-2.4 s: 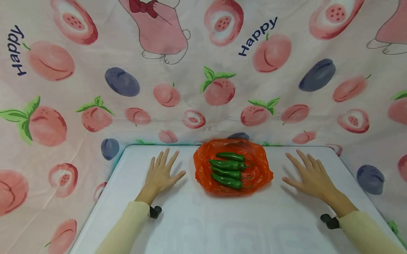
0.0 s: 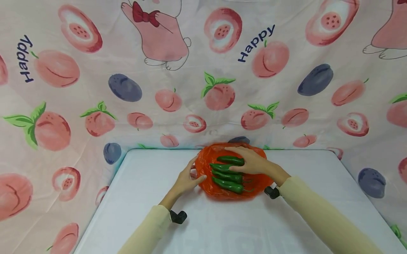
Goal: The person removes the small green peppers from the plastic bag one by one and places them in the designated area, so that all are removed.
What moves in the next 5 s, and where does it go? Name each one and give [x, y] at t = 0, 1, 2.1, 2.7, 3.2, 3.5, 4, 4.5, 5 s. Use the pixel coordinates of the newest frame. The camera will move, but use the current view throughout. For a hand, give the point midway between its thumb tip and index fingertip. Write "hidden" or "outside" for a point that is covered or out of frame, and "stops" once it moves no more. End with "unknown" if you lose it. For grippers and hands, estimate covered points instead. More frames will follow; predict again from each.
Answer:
small green pepper: [228, 169] [228, 169] [227, 170] [227, 167] [230, 161] [233, 159] [237, 156] [247, 151] [262, 146]
right hand: [228, 159] [225, 166] [226, 171] [228, 169] [233, 164] [235, 161] [239, 159] [249, 154] [263, 149]

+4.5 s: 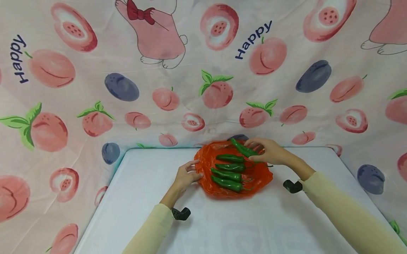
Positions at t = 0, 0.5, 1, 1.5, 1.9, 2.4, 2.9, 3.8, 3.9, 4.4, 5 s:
small green pepper: [245, 150] [261, 145] [274, 148] [277, 154] [278, 157] [279, 160] stops
right hand: [248, 153] [262, 148] [274, 150] [277, 154] [277, 157] [278, 159] [277, 158] [277, 159] [277, 159] [278, 159] [283, 157]

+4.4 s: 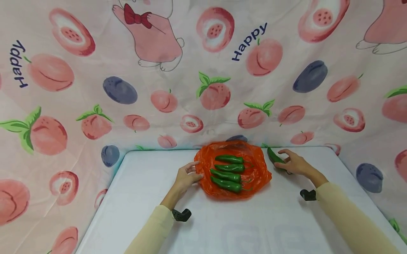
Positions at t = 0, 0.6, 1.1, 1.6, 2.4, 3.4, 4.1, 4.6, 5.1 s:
right hand: [277, 159] [281, 158] [282, 154] [279, 152] [267, 151] [241, 153] [231, 158] stops

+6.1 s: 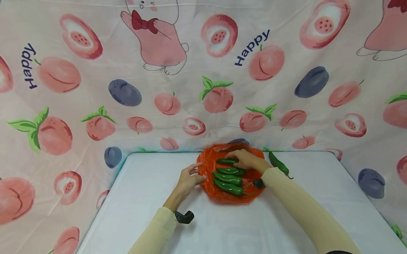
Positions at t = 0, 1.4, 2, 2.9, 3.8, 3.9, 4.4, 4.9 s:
small green pepper: [230, 162] [229, 157] [230, 155] [255, 148] [286, 152] [288, 153] [292, 157] [291, 160]
right hand: [230, 161] [230, 158] [231, 155] [256, 148] [287, 151] [289, 152] [293, 153] [290, 157]

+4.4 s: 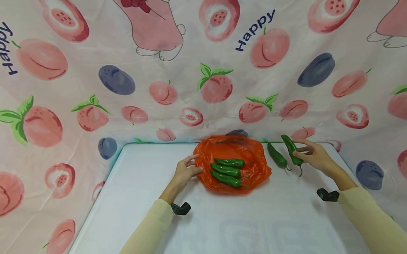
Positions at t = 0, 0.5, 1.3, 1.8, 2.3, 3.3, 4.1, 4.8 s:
small green pepper: [293, 150] [291, 152] [288, 155] [287, 155] [286, 157] stops
right hand: [293, 146] [289, 149] [287, 151] [284, 151] [284, 152] [287, 145] [278, 138] [262, 137]

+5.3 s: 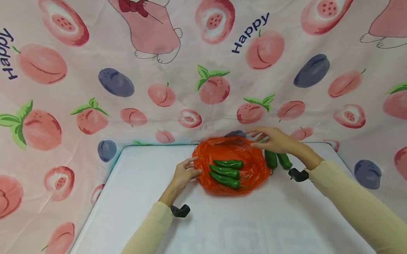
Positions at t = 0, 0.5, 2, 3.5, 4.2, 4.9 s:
right hand: [250, 140] [240, 144] [227, 161] [229, 164] [229, 163] [230, 158]

